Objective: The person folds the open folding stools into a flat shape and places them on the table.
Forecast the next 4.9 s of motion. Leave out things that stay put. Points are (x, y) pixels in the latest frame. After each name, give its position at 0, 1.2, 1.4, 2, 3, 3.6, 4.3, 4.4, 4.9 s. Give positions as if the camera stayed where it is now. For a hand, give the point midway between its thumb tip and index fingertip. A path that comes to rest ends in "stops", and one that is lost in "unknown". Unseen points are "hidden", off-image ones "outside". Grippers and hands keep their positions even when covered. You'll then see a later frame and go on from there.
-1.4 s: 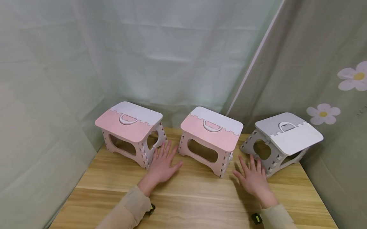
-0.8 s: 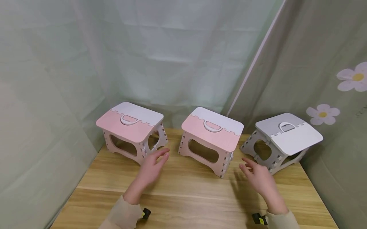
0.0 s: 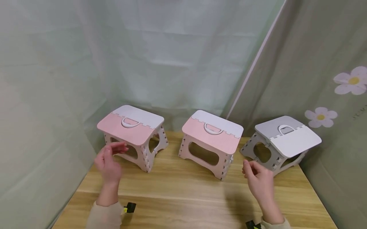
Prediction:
pink and white folding stool: (132, 135) (132, 135) (133, 135) (132, 136) (131, 137) (131, 140) (132, 141) stops
left hand: (108, 145) (96, 145) (98, 145) (98, 146) (103, 150) (105, 151) (107, 152) (108, 152) (110, 154)
right hand: (239, 166) (226, 167) (225, 166) (225, 168) (220, 168) (200, 177) (178, 181) (175, 178) (162, 169)

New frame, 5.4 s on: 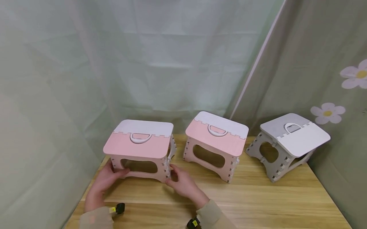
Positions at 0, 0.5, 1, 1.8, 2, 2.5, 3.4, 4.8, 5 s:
left hand: (117, 163) (119, 170) stops

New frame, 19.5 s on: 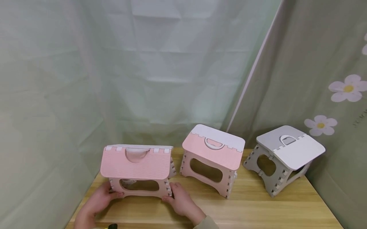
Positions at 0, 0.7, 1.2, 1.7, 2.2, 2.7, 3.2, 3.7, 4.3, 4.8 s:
left hand: (117, 189) (117, 192) (118, 191) (119, 189) (119, 188) (119, 188) (116, 184) (114, 176) (116, 178) (116, 180)
right hand: (157, 193) (157, 194) (157, 194) (157, 193) (157, 192) (157, 193) (164, 191) (165, 183) (162, 182) (162, 186)

